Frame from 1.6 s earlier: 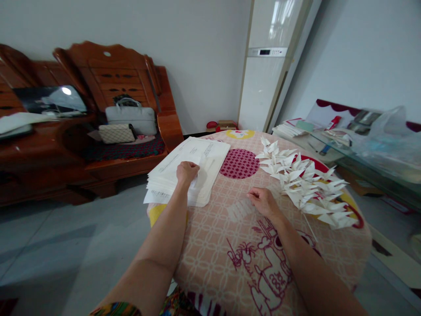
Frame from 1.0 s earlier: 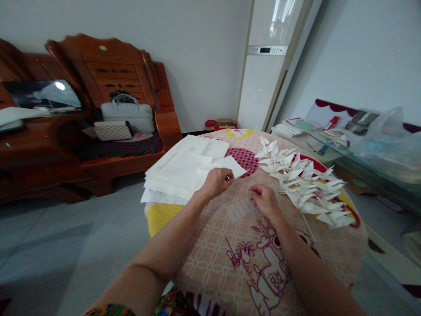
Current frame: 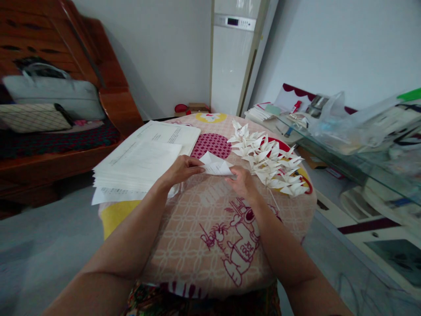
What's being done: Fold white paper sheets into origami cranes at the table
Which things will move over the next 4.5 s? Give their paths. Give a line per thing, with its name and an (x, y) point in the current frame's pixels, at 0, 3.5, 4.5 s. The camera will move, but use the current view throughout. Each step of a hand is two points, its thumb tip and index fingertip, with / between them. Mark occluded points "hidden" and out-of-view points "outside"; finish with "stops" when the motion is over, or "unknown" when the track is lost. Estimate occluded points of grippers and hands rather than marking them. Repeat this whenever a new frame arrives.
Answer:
white square paper sheet: (216, 165) (223, 176) (223, 176)
left hand: (203, 170)/(204, 171) (206, 184)/(214, 184) (201, 177)/(207, 164)
right hand: (226, 179)/(225, 177) (234, 181)/(233, 171) (231, 187)/(231, 182)

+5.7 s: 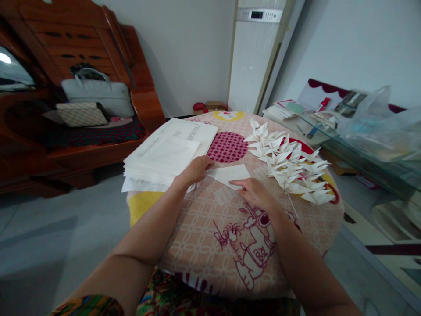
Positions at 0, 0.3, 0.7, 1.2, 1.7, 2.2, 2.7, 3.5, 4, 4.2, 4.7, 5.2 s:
white square paper sheet: (233, 176) (236, 175) (236, 178) (239, 180) (240, 177) (234, 181) (232, 199) (233, 195) (236, 210) (236, 205) (235, 192) (235, 191)
left hand: (203, 169)/(214, 166) (220, 180)/(229, 171) (215, 178)/(224, 170) (211, 176)/(222, 171) (220, 179)/(225, 173) (221, 177)/(221, 153) (220, 176)/(220, 176) (217, 179)/(217, 177) (210, 210)/(230, 205) (216, 213)/(232, 210) (218, 189)/(211, 195) (218, 189)/(221, 185)
right hand: (239, 191)/(229, 183) (236, 190)/(226, 185) (249, 194)/(238, 191) (266, 196)/(262, 196) (254, 192)/(255, 193) (240, 205)/(235, 210) (265, 201)/(257, 183) (262, 208)/(248, 192) (261, 221)/(245, 211) (258, 217)/(247, 213) (252, 198)/(251, 183) (256, 196)/(250, 191)

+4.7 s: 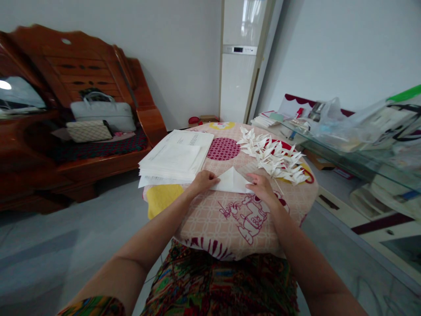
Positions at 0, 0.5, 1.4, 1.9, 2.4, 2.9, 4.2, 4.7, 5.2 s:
left hand: (218, 180)/(213, 185) (218, 181)/(220, 178) (219, 180)/(219, 176) (218, 180)/(219, 176) (225, 183)/(234, 181) unknown
right hand: (247, 186)/(244, 175) (250, 184)/(245, 182) (250, 184)/(246, 181) (249, 184)/(245, 181) (249, 184)/(245, 182) (250, 183)/(245, 182) (238, 189)/(236, 190) (253, 194)/(250, 194) (250, 187)/(247, 188)

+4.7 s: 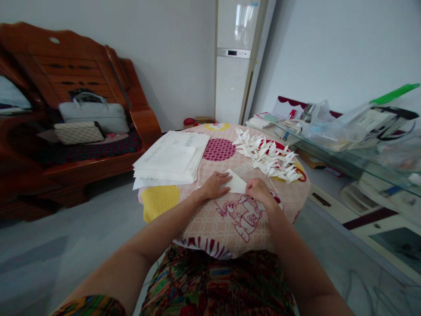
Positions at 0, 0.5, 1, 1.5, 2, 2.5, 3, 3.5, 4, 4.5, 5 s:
white square paper sheet: (233, 183) (233, 183) (231, 182) (227, 182) (226, 182) (230, 182) (231, 182) (222, 166) (233, 177) stops
left hand: (229, 189)/(232, 178) (231, 191)/(232, 178) (224, 190)/(229, 179) (206, 190)/(218, 181) (201, 185)/(213, 176) (227, 183)/(224, 169) (227, 187)/(227, 170) (217, 166)/(216, 167) (230, 177)/(228, 173) (223, 171)/(220, 157) (226, 172)/(223, 172)
right hand: (249, 193)/(246, 193) (246, 187)/(242, 187) (236, 191)/(236, 190) (237, 192)/(236, 190) (237, 191)/(236, 191) (247, 182)/(243, 177) (244, 184)/(240, 180) (255, 171)/(249, 170) (239, 180)/(238, 184) (237, 183)/(236, 190) (236, 185)/(236, 189)

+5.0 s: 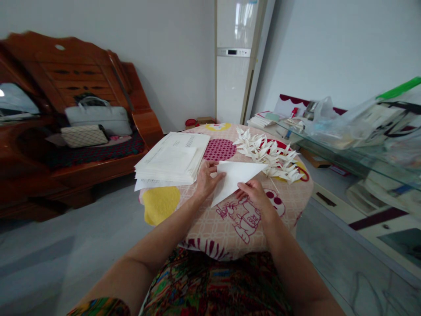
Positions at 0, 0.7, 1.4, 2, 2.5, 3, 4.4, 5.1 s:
white square paper sheet: (233, 176) (226, 169) (230, 181) (235, 188) (236, 187) (235, 184) stops
left hand: (226, 173)/(223, 172) (220, 169)/(227, 172) (214, 169)/(209, 172) (237, 210)/(240, 189) (235, 211)/(239, 191) unknown
right hand: (236, 185)/(236, 190) (240, 183)/(239, 170) (244, 183)/(243, 181) (250, 193)/(249, 185) (258, 201)/(246, 191) (253, 193)/(250, 193) (251, 183)/(248, 181) (251, 183)/(248, 182)

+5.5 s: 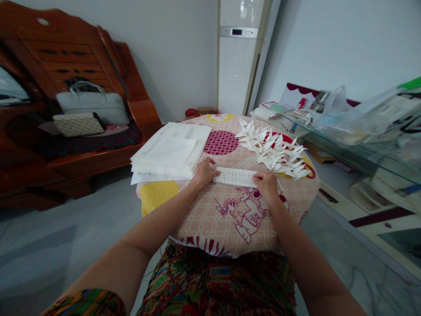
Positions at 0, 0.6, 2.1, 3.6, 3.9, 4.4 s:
left hand: (218, 173)/(215, 165) (218, 173)/(215, 165) (234, 184)/(236, 176) (224, 183)/(229, 173) (213, 182)/(223, 171) (213, 170)/(216, 162)
right hand: (254, 178)/(251, 178) (254, 178)/(251, 177) (238, 181)/(235, 183) (246, 185)/(245, 186) (246, 185)/(245, 185) (246, 181)/(247, 185)

